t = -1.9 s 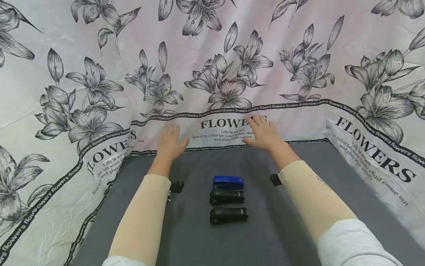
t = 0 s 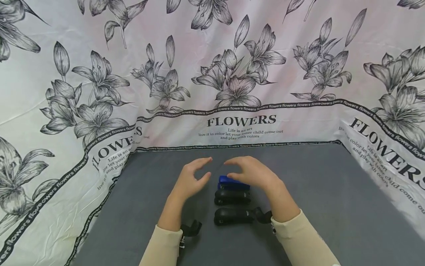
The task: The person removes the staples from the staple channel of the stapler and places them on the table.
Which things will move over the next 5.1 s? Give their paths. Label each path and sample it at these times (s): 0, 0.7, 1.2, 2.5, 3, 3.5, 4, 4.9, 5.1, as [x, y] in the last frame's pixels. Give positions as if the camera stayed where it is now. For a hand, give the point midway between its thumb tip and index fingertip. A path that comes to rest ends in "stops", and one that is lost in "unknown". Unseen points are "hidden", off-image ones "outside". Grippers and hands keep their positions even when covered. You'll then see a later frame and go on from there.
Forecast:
blue stapler: [233, 184] [233, 184] [223, 180] [226, 179] [234, 183] [237, 185] [238, 185] stops
left hand: [215, 166] [218, 176] [220, 179] [223, 184] stops
right hand: [230, 169] [227, 178] [227, 181] [228, 176] [235, 171] [243, 168] [248, 167] [259, 166] [262, 167]

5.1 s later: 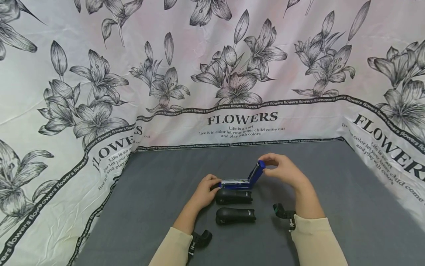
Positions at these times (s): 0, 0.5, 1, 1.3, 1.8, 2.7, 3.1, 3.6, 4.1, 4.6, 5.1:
silver strip of staples: hidden hidden hidden hidden hidden hidden [233, 182] [230, 181] [229, 181] [235, 176] [244, 173]
right hand: [264, 165] [273, 170] [280, 177] [281, 179] [273, 167] [242, 178] [240, 183] [239, 179] [236, 179] [240, 174] [250, 172]

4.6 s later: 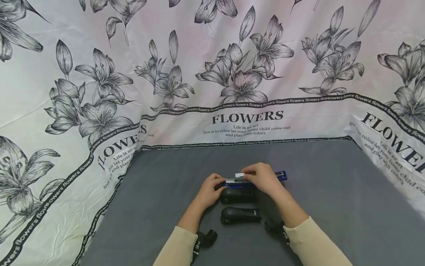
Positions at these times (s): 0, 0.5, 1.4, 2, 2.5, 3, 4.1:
blue stapler: [243, 184] [249, 182] [253, 183] stops
silver strip of staples: [240, 175] [249, 173] [279, 166] [295, 167] [298, 174] [297, 184] [298, 184]
right hand: [246, 173] [255, 172] [286, 166] [300, 166] [303, 174] [303, 183] [289, 168]

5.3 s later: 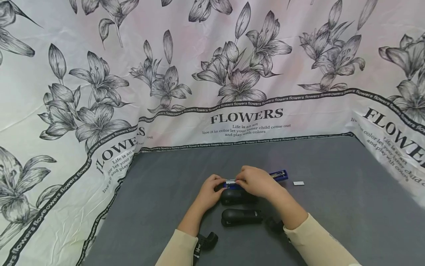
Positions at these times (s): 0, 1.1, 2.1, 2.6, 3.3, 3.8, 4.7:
blue stapler: [234, 185] [267, 178] [241, 185] [246, 184] [253, 183] stops
silver strip of staples: [230, 182] [229, 181] [231, 178] [242, 177] [267, 175] [287, 171] [311, 176]
right hand: [239, 182] [235, 179] [237, 175] [247, 175] [273, 174] [293, 171] [316, 174]

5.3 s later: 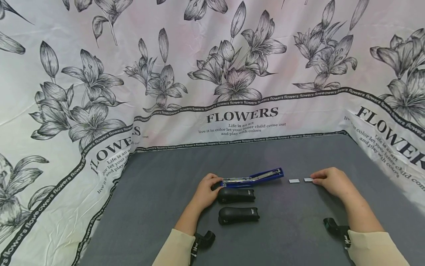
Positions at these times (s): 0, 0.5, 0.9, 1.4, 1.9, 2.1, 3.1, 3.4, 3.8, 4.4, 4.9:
black stapler: [236, 196] [236, 196] [236, 196] [236, 196] [236, 195] [236, 195] [232, 196] [227, 195] [223, 197] [223, 196] [232, 194]
left hand: [227, 182] [226, 182] [223, 184] [226, 198] stops
right hand: [314, 178] [314, 178] [315, 178] [312, 170] [294, 167] [286, 170] [238, 188] [229, 194] [226, 195] [226, 193] [232, 184]

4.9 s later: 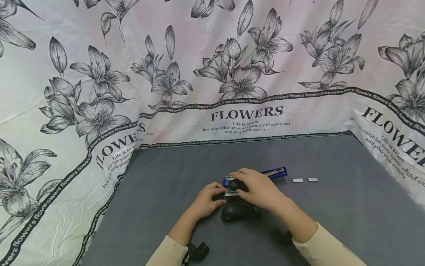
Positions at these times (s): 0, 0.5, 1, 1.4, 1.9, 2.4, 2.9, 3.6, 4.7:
black stapler: [235, 192] [243, 194] [249, 195] [253, 195] [255, 195] [255, 195] [252, 196] [242, 197] [242, 199]
right hand: [236, 182] [248, 179] [266, 179] [277, 182] [282, 186] [270, 180] [258, 187] [250, 197] [246, 191]

